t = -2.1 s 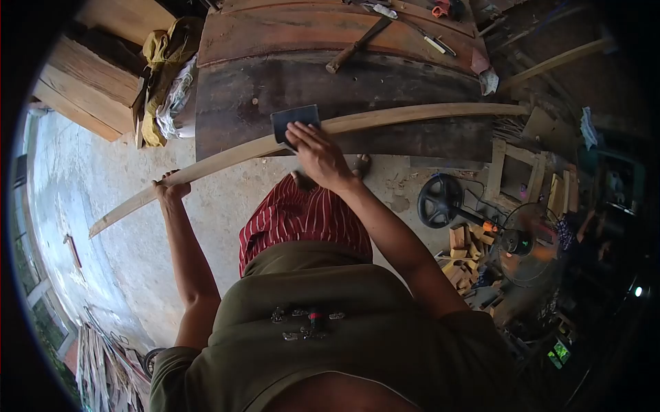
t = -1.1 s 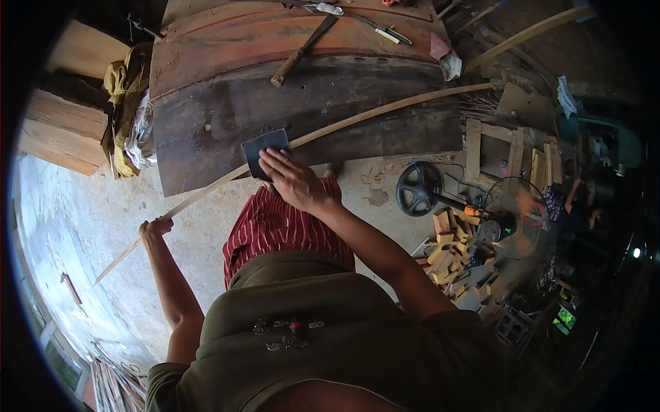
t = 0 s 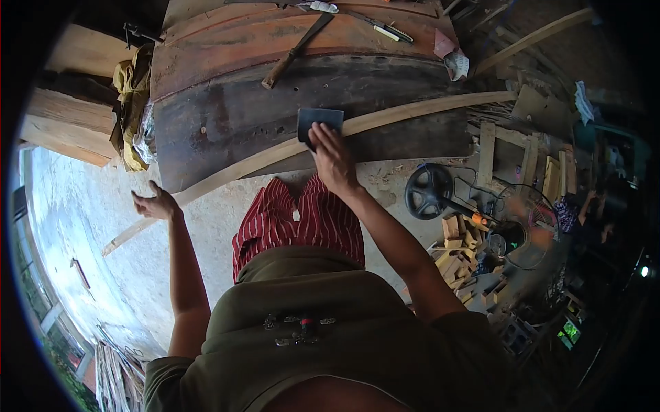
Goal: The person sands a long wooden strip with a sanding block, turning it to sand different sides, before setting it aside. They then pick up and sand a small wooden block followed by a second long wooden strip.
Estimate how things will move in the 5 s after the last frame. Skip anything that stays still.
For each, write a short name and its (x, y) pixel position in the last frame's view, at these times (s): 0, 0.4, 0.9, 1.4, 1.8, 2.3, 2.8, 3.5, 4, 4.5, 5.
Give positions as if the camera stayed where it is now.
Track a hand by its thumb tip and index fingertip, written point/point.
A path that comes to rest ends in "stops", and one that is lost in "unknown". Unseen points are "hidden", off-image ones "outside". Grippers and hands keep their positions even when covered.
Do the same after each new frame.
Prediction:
long wooden strip: (289, 148) (358, 124) (377, 123) (384, 121) (380, 121) (379, 112) (378, 123) (374, 134) (367, 134) (296, 149) (222, 177)
dark folded sandpaper (sanding block): (320, 125) (457, 96) (486, 100) (495, 102) (490, 101) (483, 89) (491, 96) (414, 115) (422, 109) (397, 106) (349, 133)
left hand: (150, 180)/(131, 191) (345, 138)/(355, 111) (325, 145)/(340, 124) (335, 140)/(343, 122) (334, 142)/(343, 121) (333, 129)/(341, 116) (342, 139)/(344, 121) (345, 147)/(348, 131) (349, 146)/(350, 129) (358, 131)/(356, 114) (126, 228)/(136, 235)
right hand: (315, 152)/(313, 130) (444, 101)/(453, 94) (475, 104)/(482, 100) (481, 106)/(486, 103) (480, 105)/(486, 102) (473, 98)/(480, 89) (485, 102)/(489, 97) (412, 134)/(410, 120) (417, 131)/(418, 115) (389, 129)/(389, 112) (333, 147)/(348, 130)

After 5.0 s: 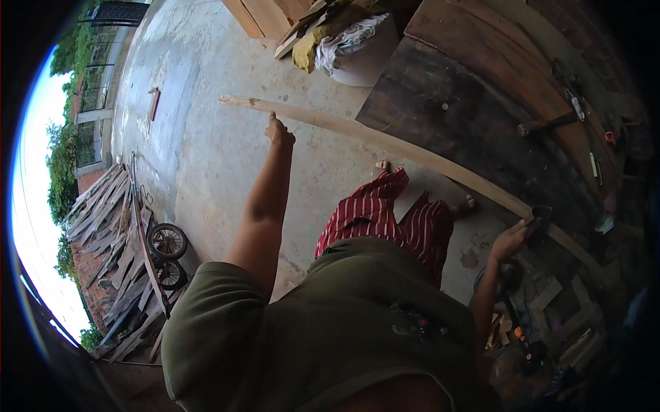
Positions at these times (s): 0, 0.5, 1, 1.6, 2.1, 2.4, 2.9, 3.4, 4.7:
long wooden strip: (418, 154) (431, 154) (415, 147) (395, 116) (422, 133) (442, 148) (415, 143) (397, 119) (433, 123)
dark folded sandpaper (sanding block): (539, 220) (521, 204) (520, 197) (445, 139) (463, 155) (398, 121) (503, 175) (461, 148) (358, 87)
left hand: (271, 109)/(270, 122) (271, 102)/(278, 100) (239, 93)/(258, 94) (231, 55)/(239, 55) (236, 62)/(251, 62) (226, 62)/(244, 62) (225, 72)/(244, 77) (254, 73)/(264, 70) (258, 60)/(274, 67)
right hand: (524, 220)/(539, 217) (503, 200)/(516, 196) (506, 192)/(518, 192) (422, 139)/(442, 137) (442, 154)/(459, 152) (379, 138)/(390, 122) (486, 176)/(501, 174) (440, 147)/(458, 146) (346, 106)/(351, 89)

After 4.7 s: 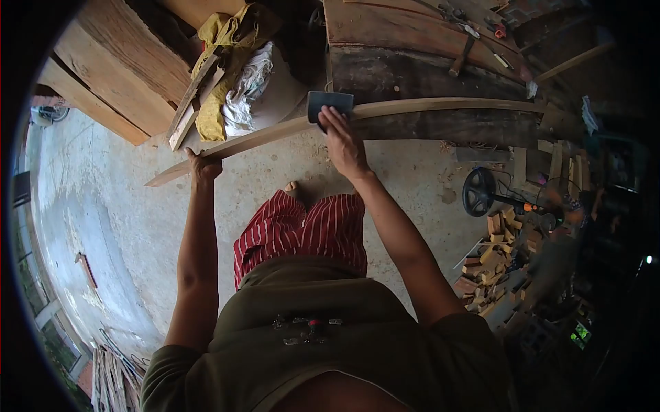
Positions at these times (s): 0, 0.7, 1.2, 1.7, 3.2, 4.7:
long wooden strip: (382, 108) (377, 116) (372, 121) (376, 140) (397, 122) (355, 135)
dark folded sandpaper (sanding block): (330, 108) (466, 101) (496, 99) (476, 104) (366, 116) (244, 159)
left hand: (182, 146)/(204, 144) (180, 161)/(200, 161) (176, 177)/(188, 171) (168, 196)/(181, 187) (209, 157)/(228, 143) (177, 182)/(190, 166)
right hand: (328, 132)/(324, 114) (455, 104)/(459, 99) (488, 102)/(490, 98) (468, 111)/(474, 106) (359, 137)/(360, 121) (253, 179)/(239, 165)

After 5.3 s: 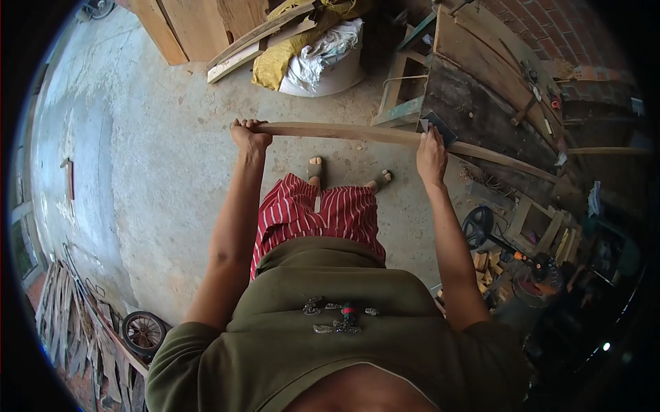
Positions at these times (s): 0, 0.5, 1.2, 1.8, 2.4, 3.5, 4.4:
long wooden strip: (449, 145) (450, 143) (457, 139) (463, 139) (453, 136) (474, 146) (467, 143)
dark folded sandpaper (sanding block): (436, 129) (355, 118) (458, 158) (434, 124) (380, 110) (500, 149) (424, 130)
left hand: (234, 123)/(242, 125) (222, 121)/(243, 119) (281, 124)/(286, 91) (273, 121)/(274, 120) (273, 119)/(271, 116) (372, 125)/(340, 140) (344, 141)/(319, 141)
right hand: (425, 134)/(429, 126) (349, 139)/(346, 122) (447, 164)/(451, 159) (415, 131)/(423, 118) (364, 128)/(369, 109) (487, 147)/(493, 138) (411, 148)/(413, 130)

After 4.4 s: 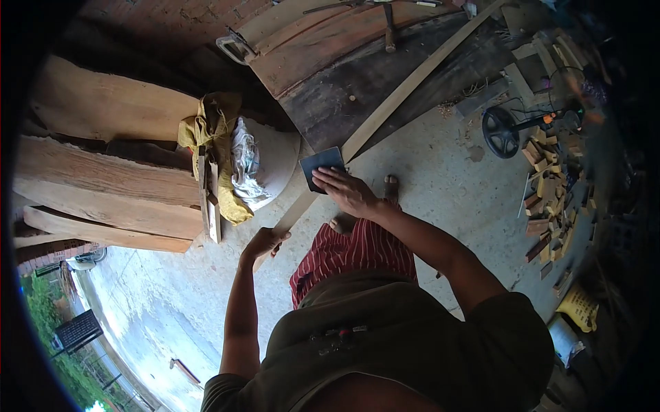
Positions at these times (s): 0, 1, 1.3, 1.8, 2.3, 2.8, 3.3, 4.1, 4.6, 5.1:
long wooden strip: (376, 119) (376, 114) (377, 126) (368, 134) (356, 144) (348, 139) (346, 134) (331, 149) (340, 140) (351, 129)
dark folded sandpaper (sanding block): (323, 168) (418, 67) (394, 89) (411, 80) (414, 89) (382, 100) (386, 89) (262, 219) (357, 106) (394, 78)
left hand: (290, 232)/(280, 245) (292, 209)/(278, 208) (307, 212)/(296, 225) (298, 230)/(290, 244) (266, 259)/(262, 254) (269, 241)/(269, 235) (271, 235)/(269, 237) (247, 261)/(240, 263) (252, 251)/(236, 240) (301, 194)/(293, 179)
right hand: (329, 190)/(316, 178) (407, 78)/(407, 68) (386, 107)/(385, 94) (400, 97)/(398, 85) (404, 100)/(405, 90) (371, 117)/(371, 103) (374, 104)/(375, 92) (273, 236)/(258, 228) (347, 123)/(349, 108) (379, 96)/(380, 83)

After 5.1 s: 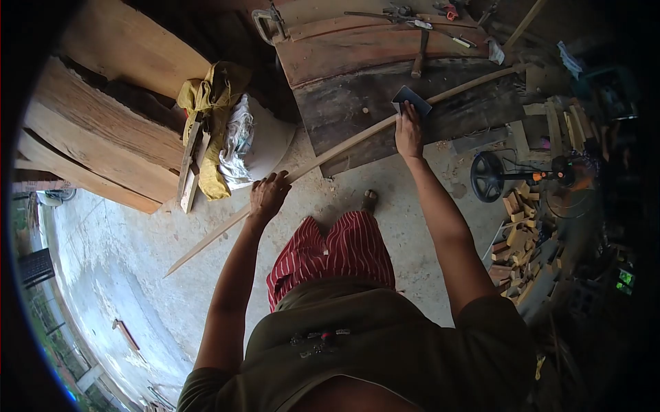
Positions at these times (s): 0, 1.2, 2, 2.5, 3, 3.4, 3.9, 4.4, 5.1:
long wooden strip: (356, 139) (397, 119) (436, 103) (451, 102) (455, 101) (447, 102) (397, 120) (385, 134) (390, 137)
dark folded sandpaper (sanding block): (411, 104) (470, 84) (491, 76) (519, 74) (529, 71) (521, 74) (517, 79) (489, 85) (445, 97)
left hand: (290, 189)/(286, 172) (315, 164)/(323, 150) (418, 116)/(418, 106) (424, 114)/(415, 104) (422, 114)/(415, 104) (423, 115)/(416, 106) (330, 136)/(309, 156) (282, 177)/(277, 180) (249, 194)/(266, 184)
right hand: (393, 116)/(396, 104) (458, 89)/(461, 82) (482, 85)/(484, 77) (512, 80)/(513, 73) (521, 74)/(523, 71) (516, 79)/(518, 74) (512, 84)/(513, 78) (485, 94)/(483, 86) (444, 119)/(441, 102)

